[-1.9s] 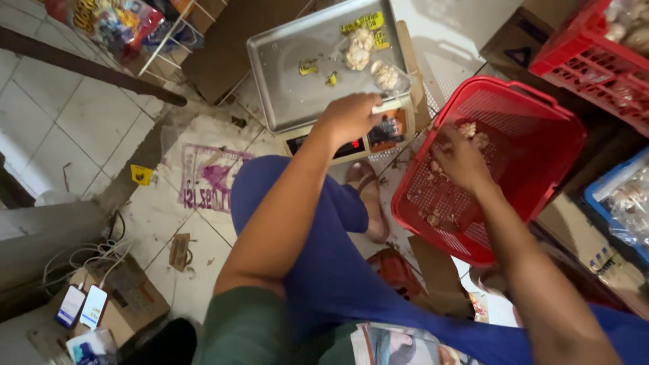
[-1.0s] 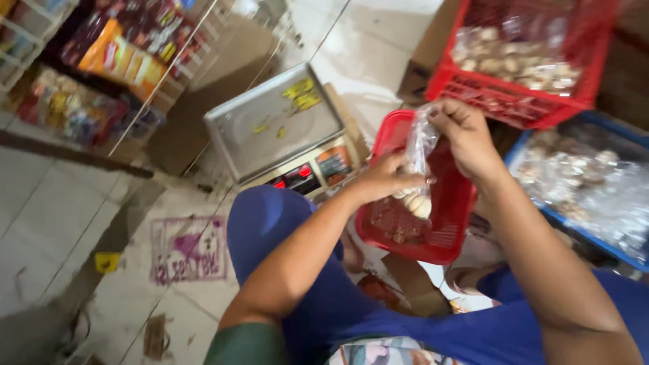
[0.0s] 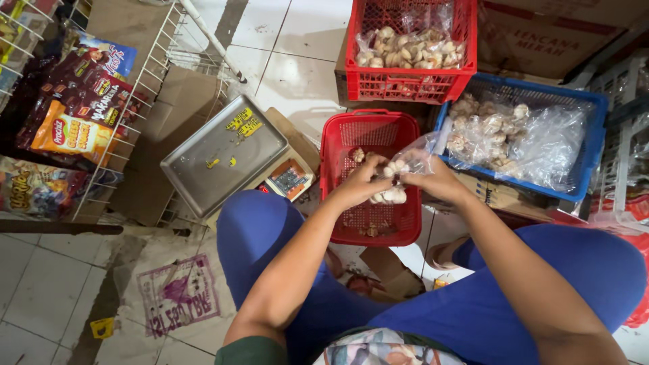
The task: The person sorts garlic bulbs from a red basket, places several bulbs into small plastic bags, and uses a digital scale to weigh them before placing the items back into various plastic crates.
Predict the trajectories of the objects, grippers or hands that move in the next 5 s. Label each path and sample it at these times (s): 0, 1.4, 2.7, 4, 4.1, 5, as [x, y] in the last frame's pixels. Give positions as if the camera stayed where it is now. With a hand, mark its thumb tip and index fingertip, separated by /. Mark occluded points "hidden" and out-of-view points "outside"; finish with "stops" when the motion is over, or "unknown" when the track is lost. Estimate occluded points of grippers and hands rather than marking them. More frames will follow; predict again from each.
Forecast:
clear plastic bag of garlic: [393, 180] [382, 210] [248, 138] [387, 224] [389, 229] [446, 167]
left hand: [391, 184]/[387, 161] [390, 192]/[395, 196] [332, 213]/[330, 205] [406, 204]/[411, 205] [411, 215]/[411, 217] [422, 169]/[427, 160]
right hand: [403, 178]/[397, 164] [398, 171]/[389, 171] [304, 137]/[305, 124] [421, 209]/[398, 178] [428, 215]/[416, 199] [420, 198]/[412, 195]

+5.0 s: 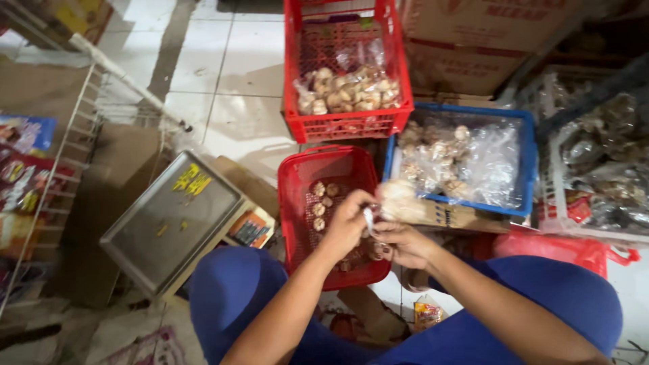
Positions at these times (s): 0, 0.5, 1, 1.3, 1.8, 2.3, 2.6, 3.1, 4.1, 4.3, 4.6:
clear plastic bag of garlic: [398, 201] [377, 216] [373, 193] [377, 213] [375, 225] [377, 212] [377, 218] [373, 209] [363, 184] [330, 76] [314, 108]
left hand: [374, 211]/[376, 202] [367, 211]/[366, 206] [368, 205]/[368, 199] [375, 214]/[371, 207] [371, 210]/[373, 206] [376, 212]/[376, 204] [372, 211]/[379, 198] [371, 207]/[372, 204] [356, 199]/[347, 184] [340, 186]/[324, 169] [347, 193]/[337, 179]
right hand: [378, 235]/[370, 233] [380, 210]/[379, 208] [378, 211]/[377, 205] [382, 209]/[380, 204] [382, 214]/[375, 204] [384, 210]/[385, 204] [386, 208]/[389, 203] [381, 219]/[382, 210] [366, 160]/[368, 164] [346, 88]/[345, 85] [394, 138]/[400, 130]

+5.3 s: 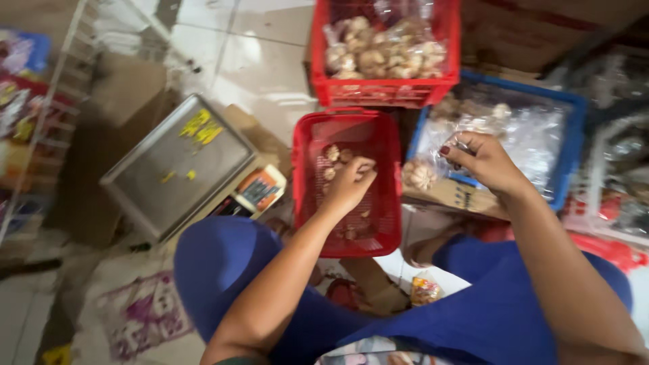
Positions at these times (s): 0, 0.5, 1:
small clear plastic bag of garlic: [424, 170] [279, 147] [232, 145]
left hand: [376, 170]/[374, 162] [327, 214]/[323, 215] [330, 233]/[328, 228]
right hand: [444, 152]/[443, 156] [283, 139]/[279, 139] [314, 163]/[307, 147]

